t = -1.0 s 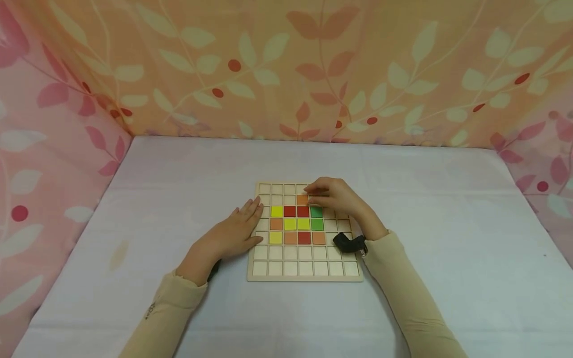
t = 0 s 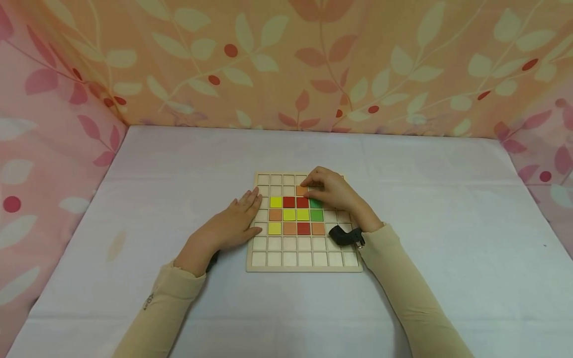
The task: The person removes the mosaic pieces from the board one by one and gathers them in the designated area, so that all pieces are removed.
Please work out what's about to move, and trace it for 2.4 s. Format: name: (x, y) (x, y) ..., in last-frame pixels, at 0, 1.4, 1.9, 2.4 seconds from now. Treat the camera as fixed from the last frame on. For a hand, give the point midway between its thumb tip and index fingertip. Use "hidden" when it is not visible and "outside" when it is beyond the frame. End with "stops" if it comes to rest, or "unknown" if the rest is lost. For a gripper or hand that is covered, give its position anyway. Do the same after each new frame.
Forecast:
right hand: (302, 192) (302, 190) (304, 186) (308, 180)

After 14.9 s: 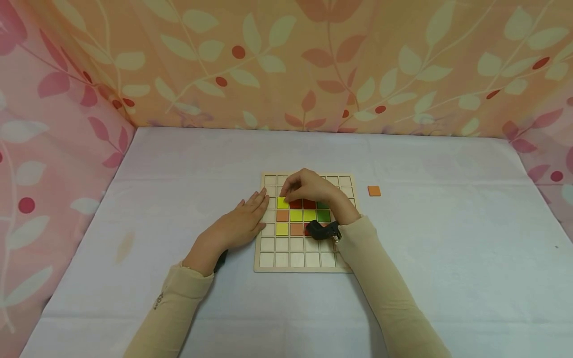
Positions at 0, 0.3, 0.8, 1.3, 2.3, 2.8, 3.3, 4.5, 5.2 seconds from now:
yellow square tile: (283, 203) (282, 203) (284, 202) (291, 202) (312, 205) (326, 210) (348, 206) (367, 206) (365, 205)
right hand: (282, 199) (281, 198) (282, 197) (290, 197) (313, 201) (327, 205) (349, 201) (369, 202) (366, 199)

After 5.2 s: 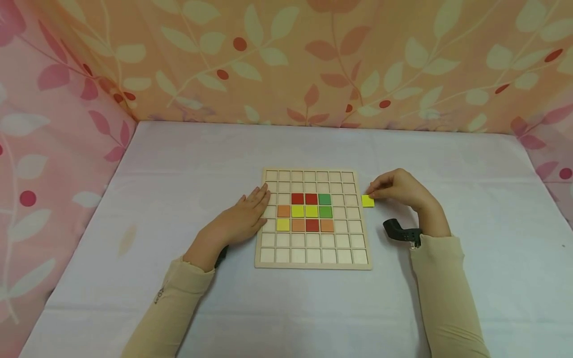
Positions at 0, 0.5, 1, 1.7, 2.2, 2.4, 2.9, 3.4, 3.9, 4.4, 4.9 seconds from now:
right hand: (368, 195) (370, 194) (367, 195) (355, 199) (336, 198) (330, 197) (321, 197) (313, 197) (304, 194) (298, 192) (295, 195)

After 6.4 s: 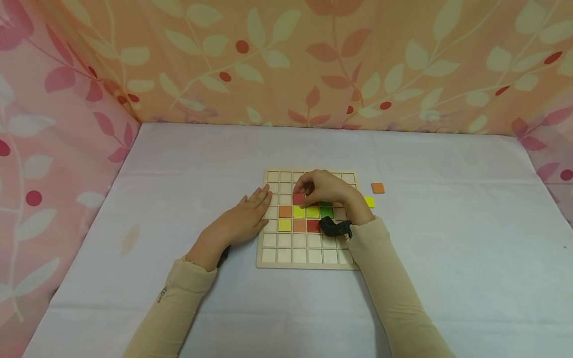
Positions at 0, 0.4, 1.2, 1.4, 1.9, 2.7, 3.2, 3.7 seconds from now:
red square tile: (299, 199) (299, 199) (299, 199) (299, 198) (301, 196) (320, 199) (331, 202) (339, 206)
right hand: (297, 200) (297, 199) (297, 195) (296, 194) (299, 192) (320, 194) (331, 198) (338, 201)

